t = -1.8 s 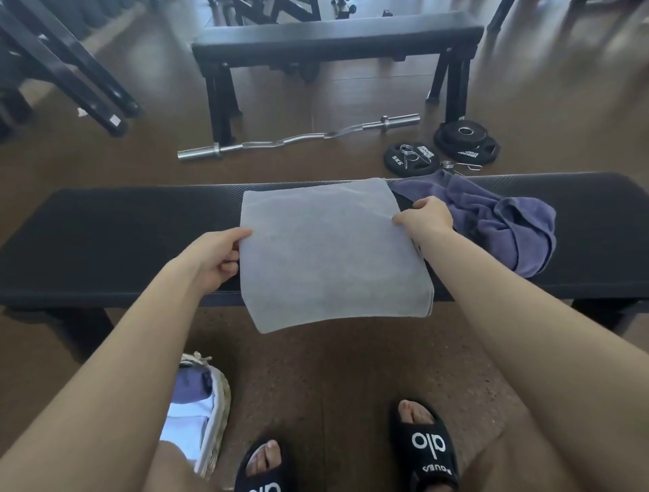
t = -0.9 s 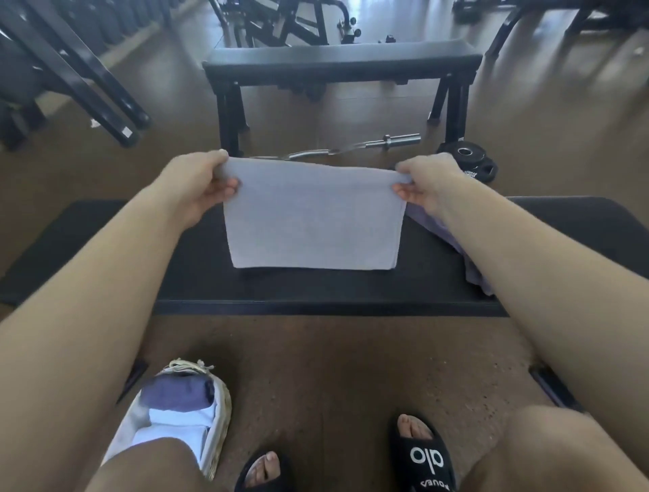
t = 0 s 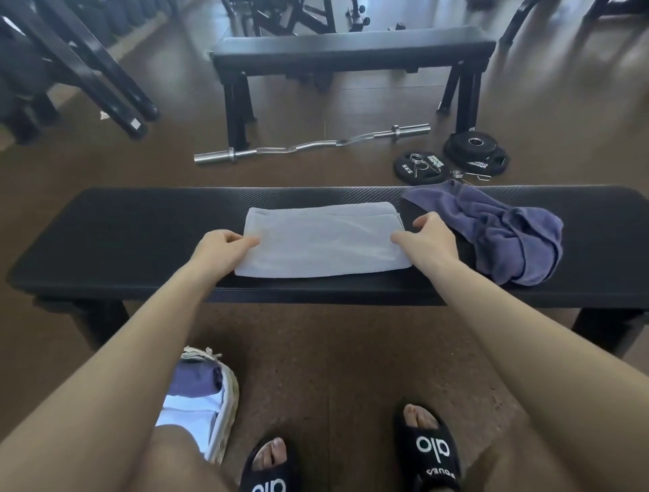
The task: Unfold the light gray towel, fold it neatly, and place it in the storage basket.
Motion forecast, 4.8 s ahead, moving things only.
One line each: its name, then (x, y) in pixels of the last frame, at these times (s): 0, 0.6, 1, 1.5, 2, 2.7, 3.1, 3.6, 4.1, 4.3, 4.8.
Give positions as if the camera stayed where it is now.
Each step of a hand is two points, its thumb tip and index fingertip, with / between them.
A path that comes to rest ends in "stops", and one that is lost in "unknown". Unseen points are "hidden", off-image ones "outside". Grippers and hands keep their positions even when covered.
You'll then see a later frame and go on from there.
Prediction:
light gray towel: (324, 240) (324, 241) (326, 237) (323, 233) (321, 233) (319, 235) (338, 231) (350, 229) (352, 227) (359, 238) (365, 246)
left hand: (255, 235)/(250, 244) (252, 239)/(250, 233) (245, 237)/(241, 218) (254, 221)/(242, 208) (290, 218)/(284, 185) (262, 240)/(245, 224) (281, 234)/(255, 215) (283, 258)/(288, 252) (308, 249)/(308, 248) (323, 261)/(326, 261) (329, 249)/(328, 249)
right hand: (396, 233)/(414, 223) (398, 232)/(403, 217) (406, 229)/(396, 215) (392, 211)/(397, 204) (351, 214)/(350, 181) (333, 237)/(333, 224) (275, 281)/(279, 235) (340, 259)/(342, 266) (373, 244)/(362, 248) (385, 265)/(382, 271) (396, 256)/(404, 279)

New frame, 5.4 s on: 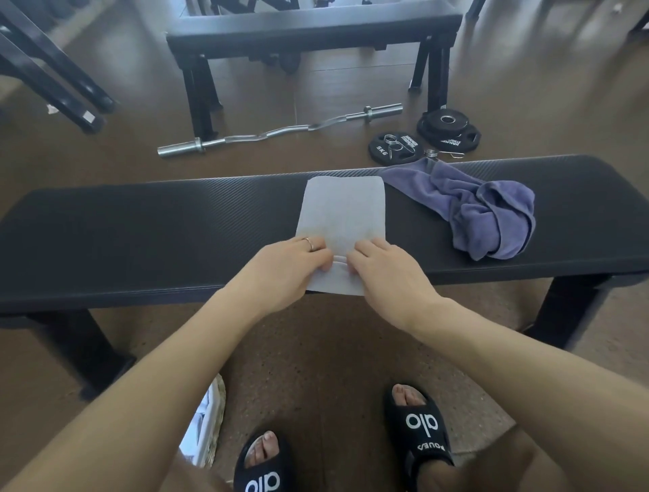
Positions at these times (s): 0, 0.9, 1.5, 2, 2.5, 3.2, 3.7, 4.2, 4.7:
light gray towel: (342, 232) (342, 221) (342, 219) (335, 215) (337, 211) (332, 215) (331, 213) (334, 218) (334, 219)
left hand: (310, 268)/(322, 267) (309, 233)/(319, 231) (315, 261)/(321, 236) (305, 228)/(314, 222) (320, 236)/(324, 225) (313, 219)/(323, 214) (315, 221)/(327, 210) (321, 240)/(329, 205) (325, 239)/(328, 218)
right hand: (364, 278)/(354, 272) (371, 236)/(373, 233) (361, 260)/(367, 244) (366, 219)/(366, 222) (365, 202)/(370, 204) (350, 214)/(347, 216) (343, 228)/(344, 210) (345, 213)/(347, 214) (344, 236)/(348, 214)

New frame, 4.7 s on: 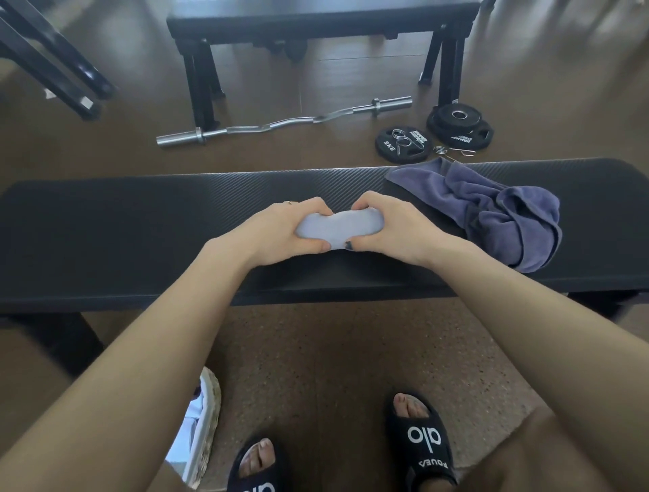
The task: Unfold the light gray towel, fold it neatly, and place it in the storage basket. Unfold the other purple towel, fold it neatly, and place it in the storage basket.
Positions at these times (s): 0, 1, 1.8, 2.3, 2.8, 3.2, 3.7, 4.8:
light gray towel: (340, 227) (97, 482) (149, 482) outside hidden hidden hidden hidden
purple towel: (492, 212) (492, 212) (492, 212) (492, 212) (492, 212) (500, 218) (493, 211) (325, 266)
left hand: (329, 246)/(332, 222) (91, 480)/(105, 453) outside/(127, 482) (130, 428)/(117, 433) (334, 323)/(340, 309) (369, 298)/(374, 260) (354, 280)/(359, 248) (308, 243)/(306, 242)
right hand: (349, 243)/(354, 218) (136, 468)/(151, 446) outside/(167, 491) (186, 390)/(183, 378) (419, 253)/(425, 228) (447, 244)/(448, 240) (445, 228)/(447, 226) (329, 277)/(331, 244)

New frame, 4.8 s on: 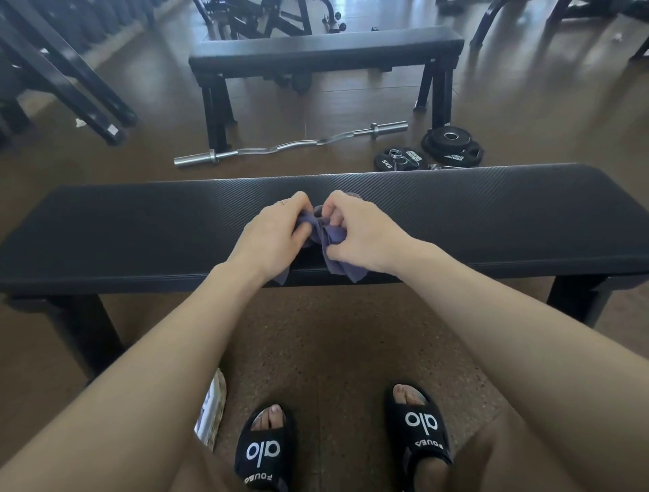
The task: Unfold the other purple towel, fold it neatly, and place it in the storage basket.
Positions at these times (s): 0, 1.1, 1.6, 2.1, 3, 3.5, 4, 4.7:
purple towel: (322, 239) (324, 225) (314, 246) (307, 222) (327, 255) (330, 266) (335, 216) (346, 224)
left hand: (309, 223)/(307, 221) (265, 210)/(264, 205) (287, 213)/(290, 204) (271, 180)/(258, 188) (295, 210)/(288, 206) (282, 222)/(267, 223) (220, 125)/(218, 107) (187, 269)/(204, 256)
right hand: (326, 250)/(328, 223) (361, 207)/(355, 203) (319, 235)/(320, 217) (342, 187)/(346, 194) (306, 206)/(317, 211) (350, 259)/(368, 256) (399, 145)/(392, 144) (445, 249)/(440, 241)

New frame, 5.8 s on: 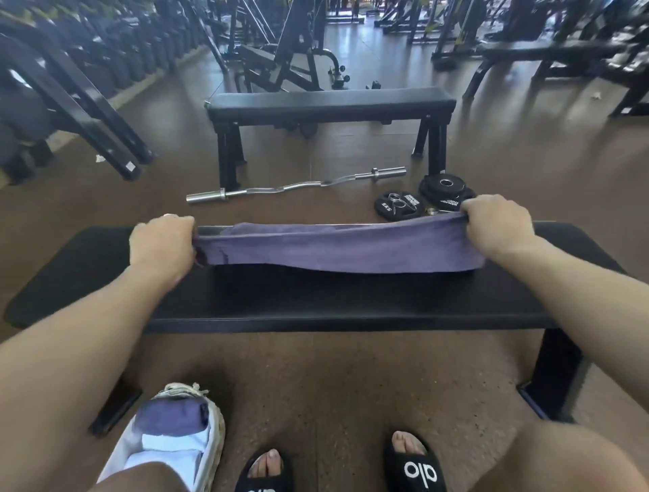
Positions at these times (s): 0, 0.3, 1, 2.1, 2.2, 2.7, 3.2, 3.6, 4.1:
purple towel: (340, 248) (326, 169) (343, 271) (340, 281) (339, 280) (338, 267) (325, 267) (327, 266) (322, 262)
left hand: (184, 245)/(188, 244) (134, 136)/(139, 131) (189, 325)/(191, 317) (230, 266)/(199, 255) (235, 266)/(211, 252) (224, 246)/(210, 220) (271, 263)/(265, 237) (326, 297)/(324, 281) (317, 292)/(307, 277)
right hand: (480, 222)/(470, 221) (509, 118)/(493, 109) (502, 290)/(500, 296) (352, 269)/(348, 257) (346, 269)/(344, 254) (342, 250)/(349, 231) (419, 250)/(433, 234) (432, 232)/(436, 227) (432, 237)/(434, 219)

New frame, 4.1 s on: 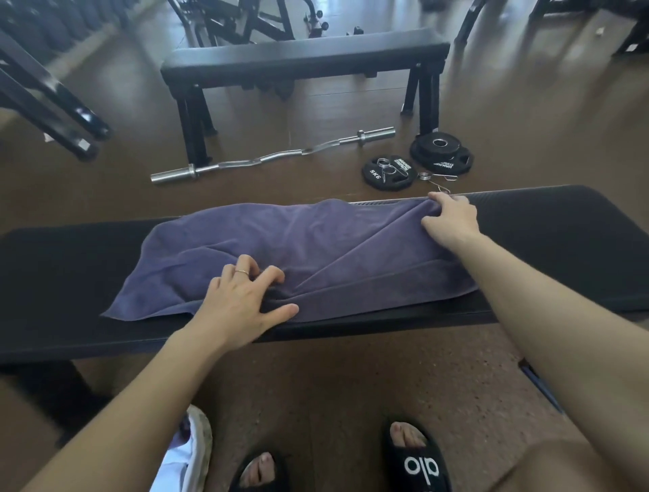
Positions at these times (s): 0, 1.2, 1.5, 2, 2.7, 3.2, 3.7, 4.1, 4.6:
purple towel: (299, 260) (298, 274) (297, 281) (298, 276) (297, 275) (288, 274) (294, 273) (345, 273) (348, 272)
left hand: (293, 302)/(281, 281) (191, 317)/(179, 331) (260, 296)/(257, 265) (279, 275)/(275, 249) (255, 260)/(245, 235) (189, 255)/(167, 237) (154, 270)/(130, 252) (307, 278)/(305, 207) (264, 291)/(258, 272)
right hand: (430, 219)/(431, 196) (468, 298)/(439, 303) (443, 339)/(455, 330) (407, 223)/(401, 213) (393, 193)/(388, 185) (383, 210)/(387, 188) (378, 225)/(388, 204) (321, 208)/(317, 218) (295, 263)/(304, 232)

